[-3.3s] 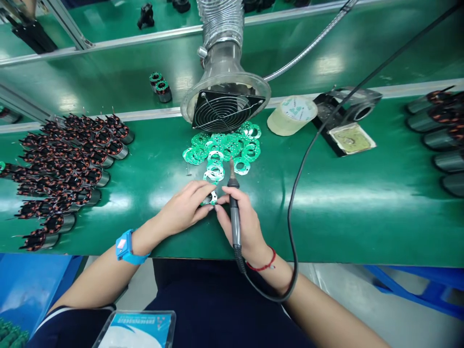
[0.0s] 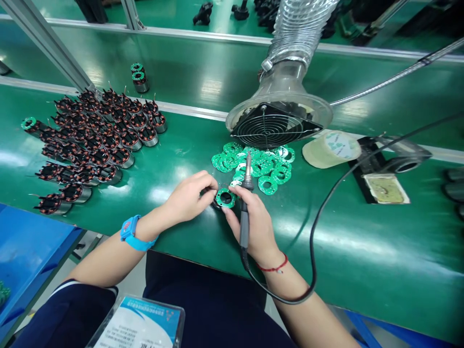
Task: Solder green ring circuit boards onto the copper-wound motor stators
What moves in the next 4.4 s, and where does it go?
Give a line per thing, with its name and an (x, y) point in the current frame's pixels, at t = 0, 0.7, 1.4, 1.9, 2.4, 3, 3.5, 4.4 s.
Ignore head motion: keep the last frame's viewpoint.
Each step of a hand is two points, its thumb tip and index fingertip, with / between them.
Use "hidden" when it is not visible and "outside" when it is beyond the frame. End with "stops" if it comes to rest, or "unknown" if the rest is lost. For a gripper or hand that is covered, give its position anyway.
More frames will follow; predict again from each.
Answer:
soldering iron: (245, 213) (245, 224) (291, 240) (247, 216) (250, 211) (246, 225) (248, 219) (251, 212)
right hand: (224, 207)/(231, 185) (231, 210)/(226, 193) (260, 225)/(248, 212) (230, 210)/(231, 186) (228, 207)/(237, 182) (230, 209)/(225, 191) unknown

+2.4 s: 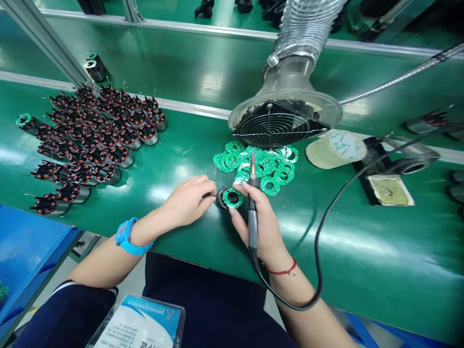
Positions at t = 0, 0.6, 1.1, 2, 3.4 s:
soldering iron: (252, 213) (248, 227) (250, 222) (253, 213) (251, 215)
left hand: (211, 197)/(213, 202) (217, 196)/(217, 200) (213, 192)/(211, 199) (212, 193)/(212, 196) (218, 206)/(227, 183)
right hand: (229, 208)/(239, 183) (231, 210)/(227, 192) unknown

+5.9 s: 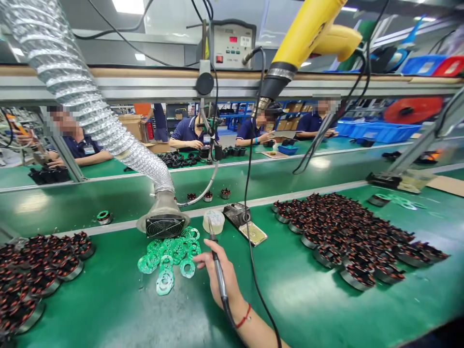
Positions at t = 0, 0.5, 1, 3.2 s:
soldering iron: (219, 273) (218, 270) (214, 259) (216, 256)

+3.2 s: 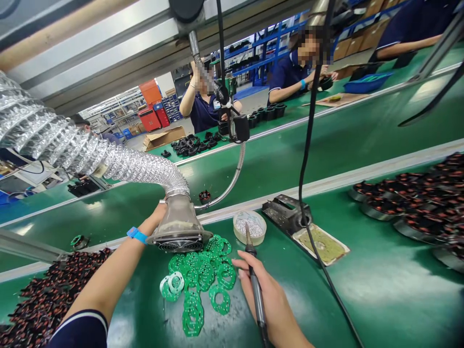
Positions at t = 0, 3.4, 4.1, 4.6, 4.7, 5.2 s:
soldering iron: (257, 290) hidden (202, 330) outside outside outside
copper-wound motor stator: hidden hidden outside outside outside (171, 345)

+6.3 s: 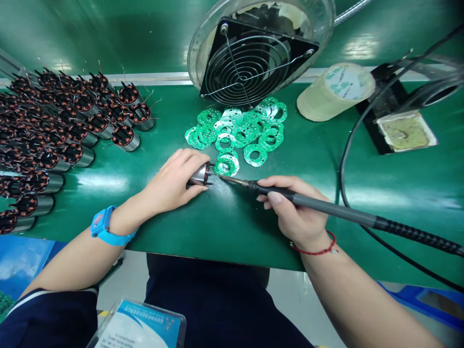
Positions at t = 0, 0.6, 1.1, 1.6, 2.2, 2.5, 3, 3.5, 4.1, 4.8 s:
soldering iron: (312, 203) (303, 203) (277, 200) (236, 209) (238, 190) (222, 187) (235, 201) (246, 202) (227, 190) (224, 192)
copper-wound motor stator: (201, 175) (201, 174) (205, 187) (203, 192) (209, 186) (208, 180) (215, 190) (212, 192) (203, 184) (205, 179)
green ring circuit board: hidden hidden hidden hidden (223, 180) (213, 178) (217, 186) (213, 190) (207, 180) (208, 174)
left hand: (205, 184)/(212, 165) (205, 185)/(210, 164) (209, 204)/(212, 177) (202, 196)/(209, 184) (199, 196)/(215, 174) (206, 190)/(210, 173) (219, 200)/(221, 184) (211, 197)/(224, 184) (192, 193)/(194, 180) (195, 170)/(188, 154)
right hand: (265, 192)/(258, 185) (265, 188)/(267, 169) (237, 179)/(248, 159) (206, 212)/(218, 182) (214, 191)/(216, 161) (204, 186)/(202, 163) (224, 197)/(214, 173) (223, 198)/(228, 178) (209, 192)/(201, 168) (204, 197)/(201, 168)

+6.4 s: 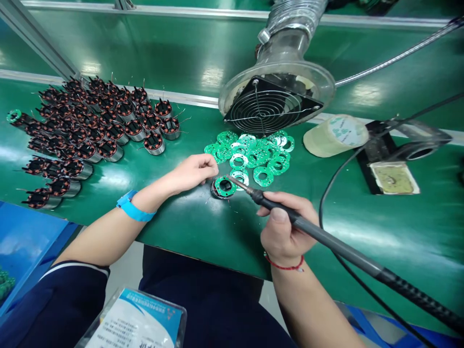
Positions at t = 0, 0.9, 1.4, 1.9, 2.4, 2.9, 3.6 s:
soldering iron: (304, 224) (248, 203) (250, 199) (239, 212) hidden hidden (250, 198)
left hand: (217, 174)/(215, 176) (219, 173)/(215, 179) (211, 182)/(212, 187) (215, 181)/(214, 185) (209, 180)/(211, 184) (210, 180)/(210, 183) (208, 187)/(210, 192)
right hand: (270, 208)/(263, 195) (229, 196)/(236, 170) (225, 197)/(238, 170) (224, 199)/(220, 178) unknown

